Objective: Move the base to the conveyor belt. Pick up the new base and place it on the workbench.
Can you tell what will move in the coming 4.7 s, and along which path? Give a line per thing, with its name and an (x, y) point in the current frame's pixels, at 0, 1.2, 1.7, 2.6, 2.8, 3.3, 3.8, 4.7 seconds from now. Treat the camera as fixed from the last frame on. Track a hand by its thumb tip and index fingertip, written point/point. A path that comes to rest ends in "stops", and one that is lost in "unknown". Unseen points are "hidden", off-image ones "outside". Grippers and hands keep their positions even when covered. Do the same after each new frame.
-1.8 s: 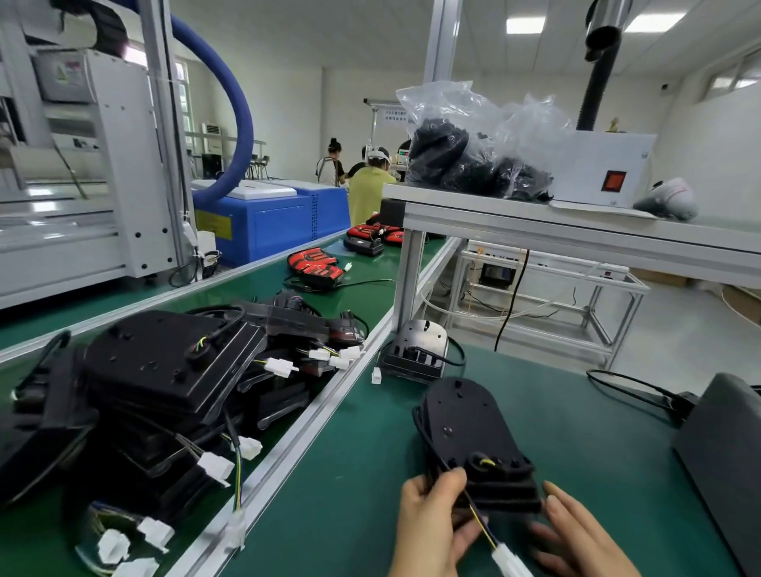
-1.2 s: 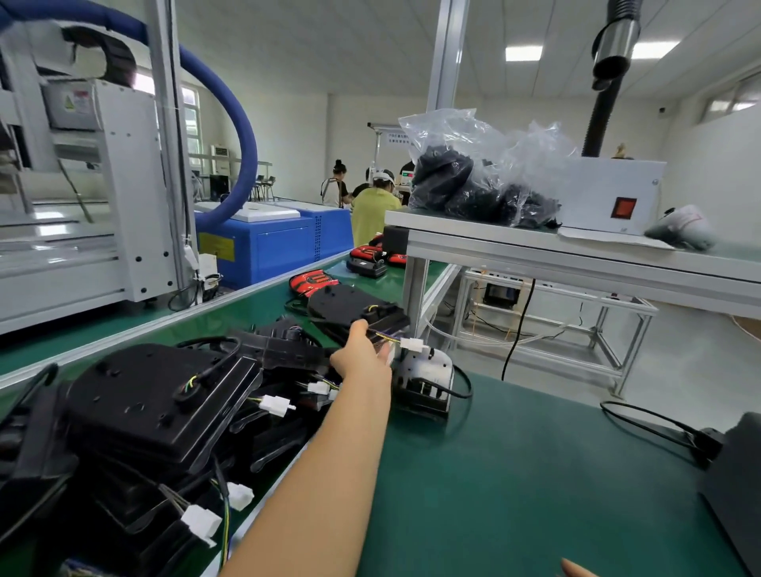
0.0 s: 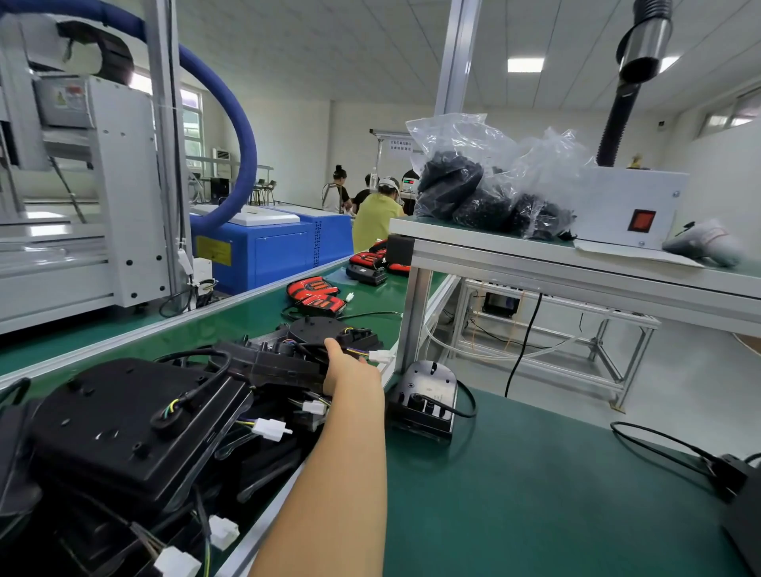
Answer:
black plastic base with cable and white connector: (424, 399) (424, 399) hidden hidden (549, 535) outside outside outside

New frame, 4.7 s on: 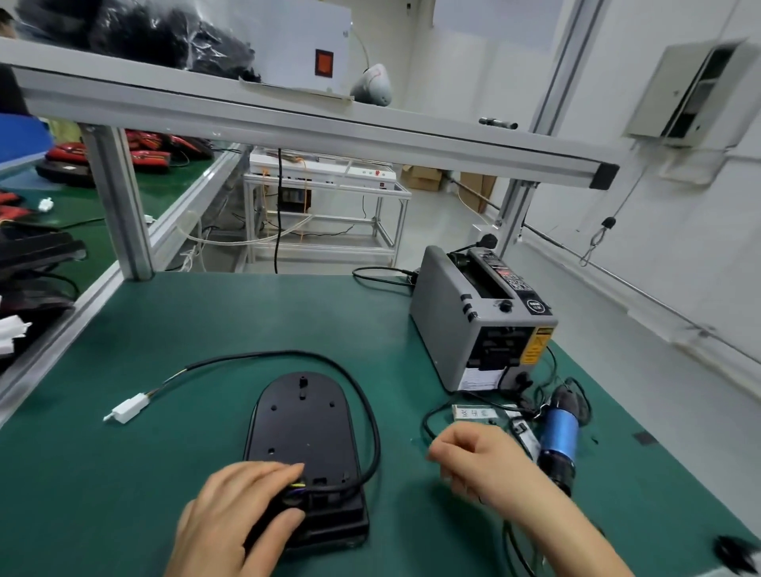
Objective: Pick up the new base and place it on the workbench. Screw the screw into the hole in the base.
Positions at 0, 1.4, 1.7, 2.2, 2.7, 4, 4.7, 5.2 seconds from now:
black plastic base with cable and white connector: (306, 456) (305, 456) (305, 456) (303, 459) (298, 441) (299, 456) stops
left hand: (302, 512)/(301, 453) (296, 516)/(301, 455) (298, 518)/(300, 456) (300, 512)/(310, 468) (319, 476)/(329, 449) (311, 506)/(311, 485) (305, 494)/(308, 495) (315, 453)/(315, 474)
right hand: (430, 448)/(432, 463) (510, 413)/(509, 407) (497, 412)/(501, 410) (521, 413)/(535, 422) (330, 469)/(343, 488) (319, 514)/(338, 535) (316, 483)/(338, 472) (320, 484)/(332, 479)

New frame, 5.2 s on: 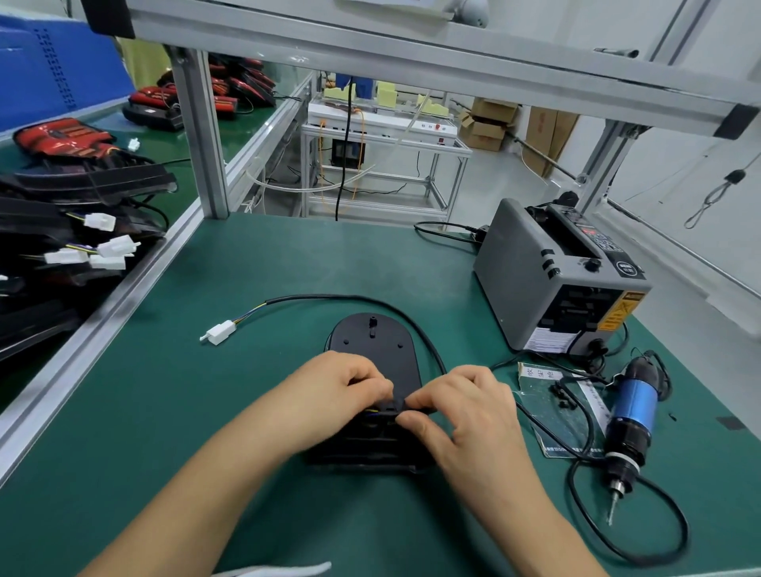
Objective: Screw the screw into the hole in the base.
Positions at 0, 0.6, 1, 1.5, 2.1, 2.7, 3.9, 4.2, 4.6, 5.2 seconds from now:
left hand: (390, 384)/(390, 403) (401, 391)/(386, 406) (398, 391)/(388, 407) (402, 392)/(386, 410) (394, 408)/(384, 417) (396, 407)/(385, 413) (389, 400)/(383, 410) (388, 400)/(385, 410) (392, 422)/(391, 418) (381, 426)/(381, 422)
right hand: (397, 411)/(406, 410) (391, 413)/(395, 407) (393, 421)/(397, 410) (387, 423)/(397, 419) (541, 385)/(523, 380) (568, 387)/(564, 397) (389, 409)/(398, 406) (388, 411)/(393, 409) (388, 408)/(399, 413) (392, 415)/(401, 418)

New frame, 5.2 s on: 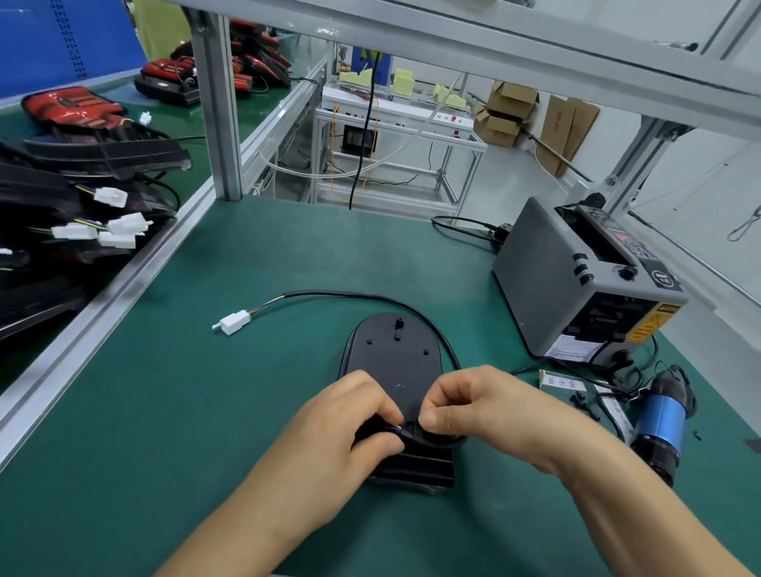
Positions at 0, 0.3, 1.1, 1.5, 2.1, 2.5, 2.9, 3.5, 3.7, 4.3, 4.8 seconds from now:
left hand: (402, 433)/(404, 429) (404, 436)/(403, 426) (424, 445)/(413, 427) (416, 443)/(401, 445) (399, 443)/(412, 443) (403, 456)/(421, 442) (414, 446)/(421, 440) (411, 446)/(418, 435) (411, 446)/(419, 438) (407, 446)/(423, 436) (410, 441)/(427, 429)
right hand: (413, 421)/(424, 426) (407, 420)/(424, 425) (403, 418)/(418, 417) (402, 418)/(419, 417) (402, 421)/(418, 413) (400, 423)/(416, 414) (400, 422)/(415, 413) (402, 424)/(418, 418) stops

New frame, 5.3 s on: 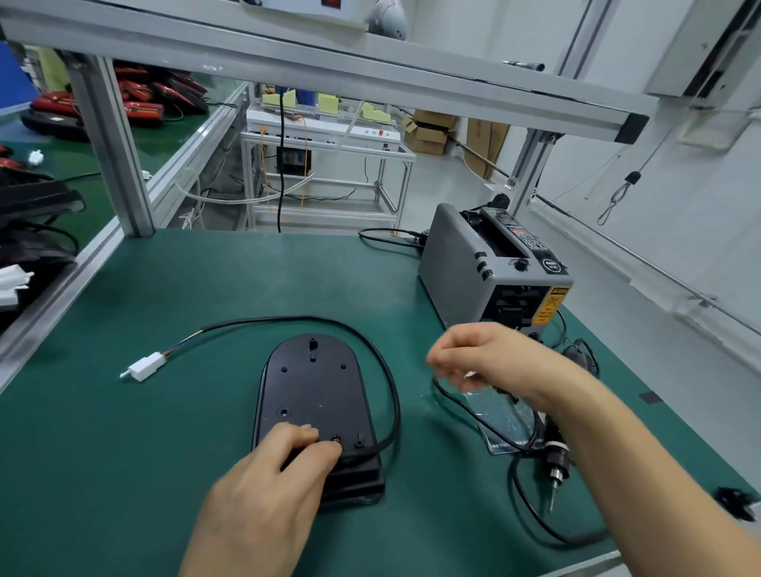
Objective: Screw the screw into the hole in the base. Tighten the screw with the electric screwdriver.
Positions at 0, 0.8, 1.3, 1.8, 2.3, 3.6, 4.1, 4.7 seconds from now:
blue and black electric screwdriver: (559, 434) (563, 402) (561, 403) (575, 402) (618, 362) (383, 275) (373, 279) (345, 281)
left hand: (331, 460)/(344, 448) (321, 488)/(342, 454) (321, 483)/(341, 453) (324, 481)/(339, 459) (323, 482)/(337, 459) (319, 473)/(335, 457) (318, 463)/(336, 458) (318, 462)/(336, 456)
right hand: (432, 359)/(429, 367) (542, 370)/(578, 381) (548, 375)/(568, 399) (566, 369)/(567, 389) (625, 313)/(597, 330) (384, 228)/(378, 224) (375, 228)/(367, 220) (351, 229)/(336, 221)

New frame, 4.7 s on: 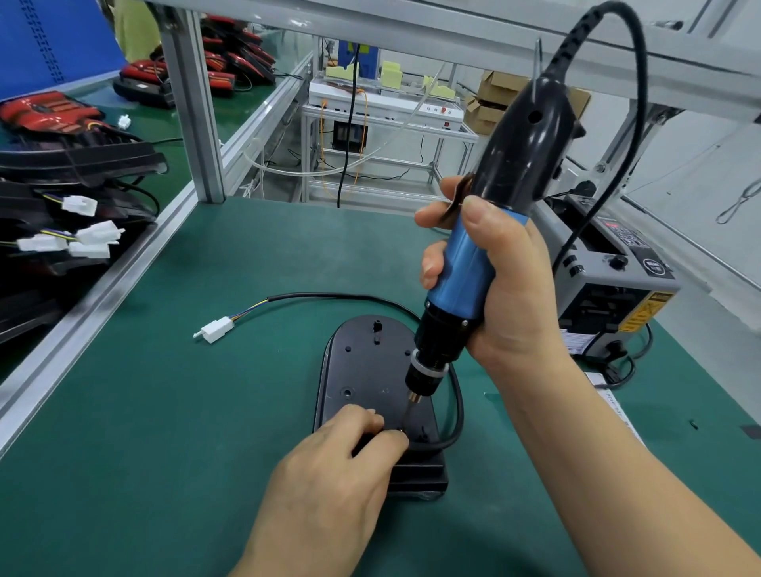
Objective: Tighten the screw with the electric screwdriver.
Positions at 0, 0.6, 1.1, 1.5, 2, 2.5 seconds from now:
blue and black electric screwdriver: (468, 264) (444, 261) (442, 263) (448, 264) (424, 249) (432, 256)
right hand: (459, 205)/(437, 195) (414, 210)/(407, 192) (411, 211)/(410, 195) (418, 213)/(412, 187) (377, 222)/(392, 215) (389, 224)/(400, 220)

